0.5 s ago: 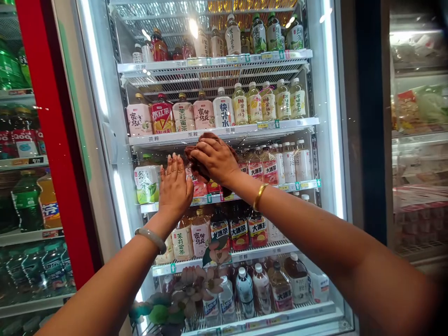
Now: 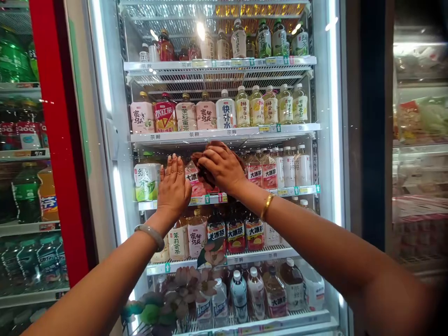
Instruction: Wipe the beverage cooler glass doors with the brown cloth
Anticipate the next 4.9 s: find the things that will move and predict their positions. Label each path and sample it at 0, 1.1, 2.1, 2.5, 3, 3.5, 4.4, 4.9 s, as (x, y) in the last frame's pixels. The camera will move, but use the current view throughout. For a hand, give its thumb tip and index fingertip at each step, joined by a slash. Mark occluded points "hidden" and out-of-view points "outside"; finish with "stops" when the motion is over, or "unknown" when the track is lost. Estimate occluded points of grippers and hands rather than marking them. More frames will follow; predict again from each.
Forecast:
brown cloth: (219, 163) (227, 170) (262, 175) (271, 178) (277, 188) (273, 213) (281, 223) (273, 229)
left hand: (188, 179)/(180, 159) (208, 189)/(201, 169) (247, 191)/(240, 171) (249, 201)/(243, 181) (255, 219)/(251, 200) (254, 225)/(250, 205) (251, 243)/(250, 222) (250, 245)/(249, 224)
right hand: (203, 171)/(195, 164) (213, 179)/(208, 169) (252, 183)/(249, 172) (261, 182)/(261, 170) (267, 191)/(267, 181) (267, 214)/(267, 203) (272, 229)/(270, 219) (267, 236)/(264, 228)

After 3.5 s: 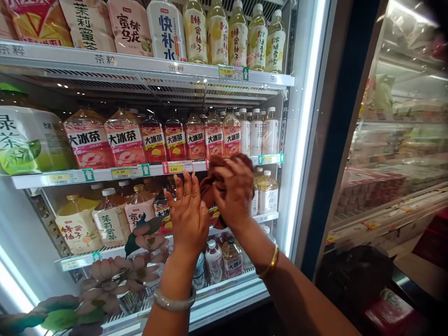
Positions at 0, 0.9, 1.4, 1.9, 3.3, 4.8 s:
brown cloth: (225, 185) (235, 197) (224, 204) (226, 205) (242, 203) (246, 193)
left hand: (200, 202)/(193, 176) (197, 222)/(195, 199) (196, 226)/(193, 201) (201, 223)/(195, 200) (220, 219)/(215, 195) unknown
right hand: (218, 187)/(218, 173) (224, 205)/(221, 193) (217, 213)/(213, 204) (219, 215)/(214, 205) (238, 209)/(232, 198) (240, 208)/(236, 196)

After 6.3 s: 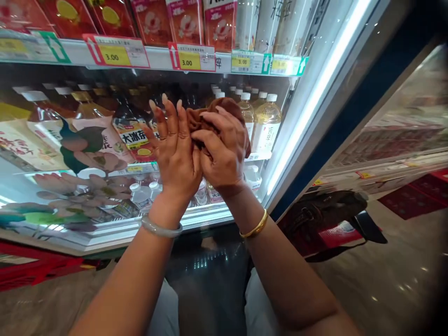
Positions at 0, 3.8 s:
brown cloth: (217, 128) (171, 95)
right hand: (214, 137)/(204, 132) (170, 111)/(137, 81)

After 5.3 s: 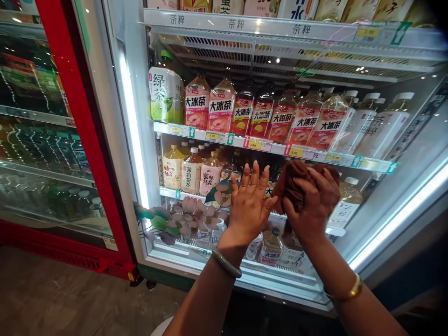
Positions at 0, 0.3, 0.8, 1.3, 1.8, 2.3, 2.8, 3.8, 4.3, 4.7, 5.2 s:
brown cloth: (302, 187) (288, 211) (301, 210) (308, 213) (313, 214) (324, 212) (327, 211) (347, 216) (343, 216) (354, 223) (366, 231)
left hand: (275, 199)/(267, 169) (277, 199)/(266, 168) (284, 197)/(278, 168) (292, 200)/(288, 170) (300, 205)/(297, 174) unknown
right hand: (282, 197)/(288, 185) (275, 217)/(272, 209) (286, 215)/(283, 207) (295, 218)/(293, 209) (299, 218)/(299, 207) (309, 216)/(309, 205) (310, 217)/(311, 205) (334, 224)/(335, 213) (337, 229)/(354, 210) (345, 235)/(356, 216) (361, 242)/(362, 221)

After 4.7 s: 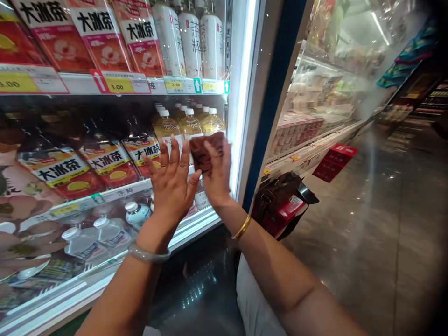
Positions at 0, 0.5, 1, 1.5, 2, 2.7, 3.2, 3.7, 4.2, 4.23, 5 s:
brown cloth: (208, 152) (218, 154) (213, 153) (190, 157) (151, 165) (98, 189) (103, 183) (110, 176) (111, 172) (109, 174) (88, 178)
left hand: (199, 173)/(186, 143) (203, 175)/(190, 146) (192, 176)/(177, 149) (166, 180)/(148, 151) (120, 185)/(91, 154) (35, 197)/outside (31, 198)/outside (26, 200)/outside (31, 198)/outside (32, 199)/outside (25, 199)/outside
right hand: (207, 165)/(206, 145) (218, 164)/(213, 148) (211, 166)/(209, 147) (187, 169)/(187, 147) (149, 178)/(144, 157) (98, 208)/(74, 192) (109, 200)/(85, 182) (111, 197)/(89, 175) (111, 193)/(92, 172) (109, 195)/(91, 173) (97, 196)/(67, 176)

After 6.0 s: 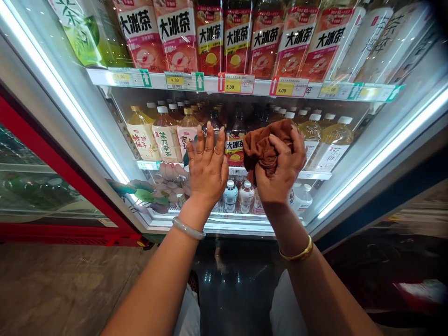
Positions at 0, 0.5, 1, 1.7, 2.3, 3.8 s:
brown cloth: (270, 148) (265, 151) (261, 156) (274, 149) (269, 160) (252, 166)
right hand: (258, 163)/(263, 141) (255, 165)/(259, 144) (255, 167)/(259, 147) (265, 165)/(268, 143) (260, 172)/(265, 153) (247, 177)/(246, 162)

